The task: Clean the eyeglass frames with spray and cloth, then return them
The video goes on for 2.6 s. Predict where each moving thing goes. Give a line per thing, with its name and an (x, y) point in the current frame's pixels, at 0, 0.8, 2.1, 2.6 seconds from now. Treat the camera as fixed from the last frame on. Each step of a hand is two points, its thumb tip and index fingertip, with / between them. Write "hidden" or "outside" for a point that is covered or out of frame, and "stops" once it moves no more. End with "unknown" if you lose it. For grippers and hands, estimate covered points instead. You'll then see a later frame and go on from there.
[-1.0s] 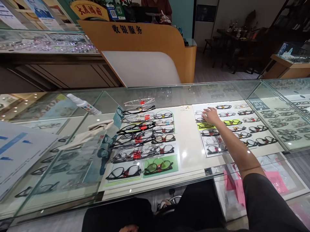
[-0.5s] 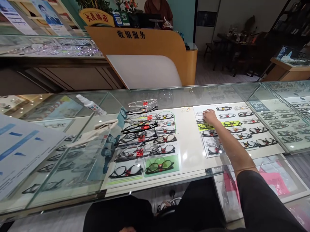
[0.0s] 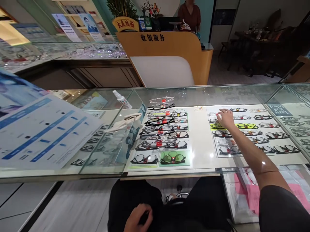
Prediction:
glass display case door: (172, 164) (172, 164) (158, 197) (154, 187)
translucent pinkish-gray eyeglasses: (156, 144) (156, 144) (156, 144) (161, 139)
left hand: (151, 207)/(150, 212) (157, 175)/(157, 177) (122, 197)/(124, 177) (134, 182)/(125, 159)
right hand: (218, 115)/(217, 115) (242, 158)/(241, 149) outside (156, 151)/(162, 147)

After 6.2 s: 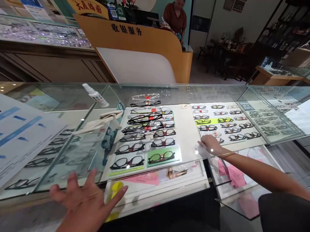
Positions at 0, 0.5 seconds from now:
right hand: (198, 140)/(202, 144) (211, 149)/(213, 152)

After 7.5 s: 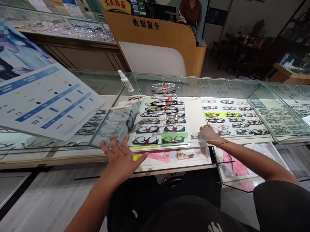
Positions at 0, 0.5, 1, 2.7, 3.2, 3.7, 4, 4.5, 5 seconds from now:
glass display case door: (160, 160) (165, 163) (162, 166) (157, 167) (158, 164) stops
dark-rimmed eyeglasses with red tag: (162, 111) (162, 111) (164, 109) (235, 159) (199, 129) (196, 126) stops
black-rimmed eyeglasses with red tag: (164, 103) (164, 103) (165, 103) (235, 153) (201, 123) (198, 119) (198, 120) (198, 114) (195, 117)
left hand: (146, 151)/(124, 136) (147, 152)/(128, 136) (146, 155)/(128, 138) (143, 156)/(130, 140) (140, 155)/(132, 139) (140, 153)/(133, 139) stops
right hand: (200, 135)/(200, 136) (188, 167)/(181, 162) (161, 106)/(164, 107) (240, 159)/(243, 162) (202, 128)/(201, 129) (197, 125)/(198, 126) (197, 126)/(198, 127) (198, 119)/(198, 119) (199, 118)/(194, 116)

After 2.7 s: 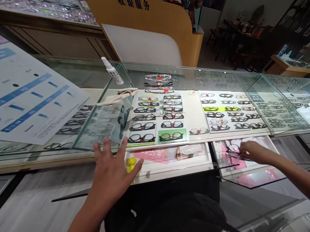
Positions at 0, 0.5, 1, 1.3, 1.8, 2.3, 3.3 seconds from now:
dark-rimmed eyeglasses with red tag: (235, 154) (198, 124) (195, 121) stops
black-rimmed eyeglasses with red tag: (235, 148) (199, 118) (196, 113) (196, 115) (196, 109) (193, 111) (193, 111)
right hand: (240, 153)/(242, 157) (201, 124)/(200, 125) (196, 120)/(196, 121) (196, 121)/(196, 122) (197, 114)/(196, 113) (198, 113)/(192, 110) (196, 121)/(196, 121)

